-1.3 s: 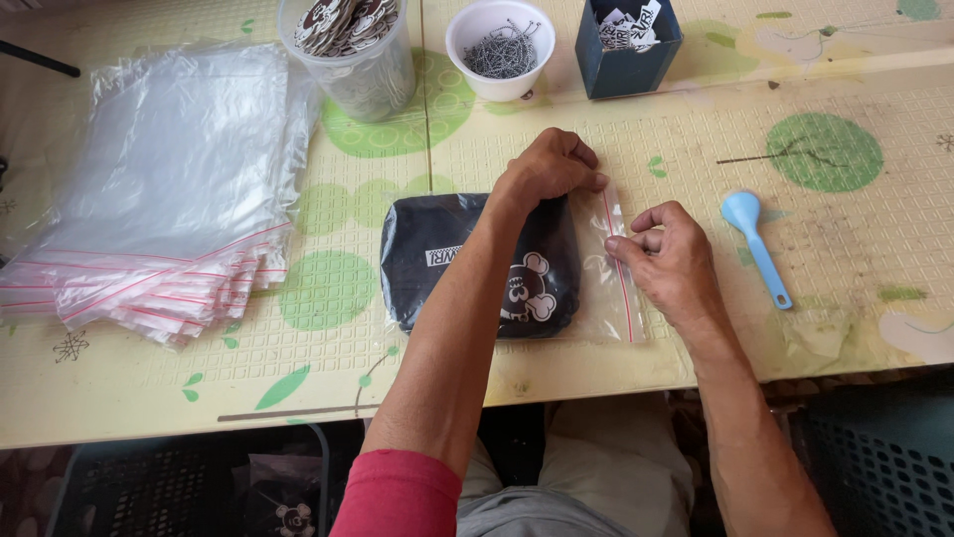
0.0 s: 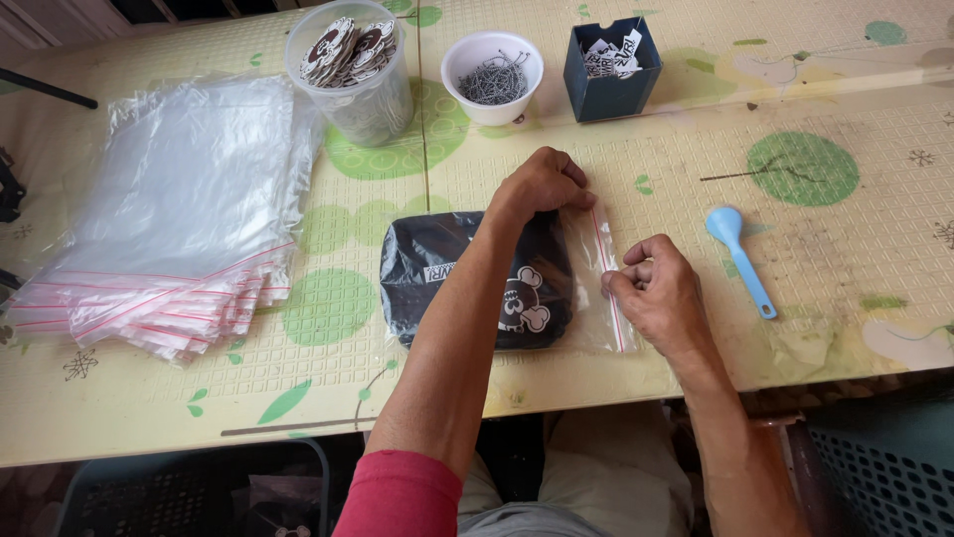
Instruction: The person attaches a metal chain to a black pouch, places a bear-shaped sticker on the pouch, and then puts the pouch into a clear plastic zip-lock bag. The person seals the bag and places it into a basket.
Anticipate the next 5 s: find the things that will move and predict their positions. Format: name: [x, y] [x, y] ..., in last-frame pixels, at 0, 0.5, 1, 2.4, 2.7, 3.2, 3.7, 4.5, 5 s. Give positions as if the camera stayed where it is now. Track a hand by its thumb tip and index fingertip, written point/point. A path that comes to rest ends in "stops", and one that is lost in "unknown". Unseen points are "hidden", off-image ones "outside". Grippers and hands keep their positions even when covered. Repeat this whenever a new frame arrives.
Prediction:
right hand: [608, 278]/[626, 262] [611, 281]/[629, 266] [612, 289]/[630, 273] [619, 316]/[634, 304] [623, 324]/[639, 309] [626, 337]/[641, 324] [630, 225]/[644, 219] [589, 206]/[613, 204] [611, 275]/[625, 261]

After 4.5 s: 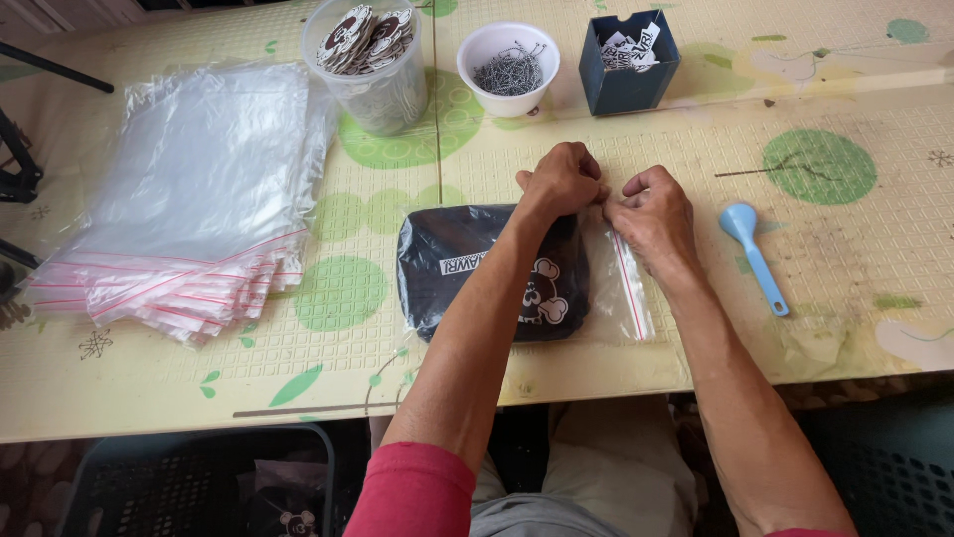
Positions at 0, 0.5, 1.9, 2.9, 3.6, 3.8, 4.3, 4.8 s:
clear zip-lock bag with black pouch: [522, 273] [520, 274] [521, 275] [521, 277] [527, 276] [522, 280] [511, 283] [449, 323]
left hand: [604, 194]/[599, 178] [604, 197]/[597, 182] [591, 187]/[599, 185] [600, 194]/[598, 181] [471, 245]/[425, 201] [444, 274]/[395, 252] [413, 297]/[391, 267] [364, 361]/[339, 321]
right hand: [601, 199]/[626, 198] [623, 268]/[636, 254] [605, 234]/[634, 221] [601, 217]/[614, 206] [599, 213]/[611, 210] [607, 238]/[612, 224] [577, 303]/[591, 288] [524, 326]/[539, 300]

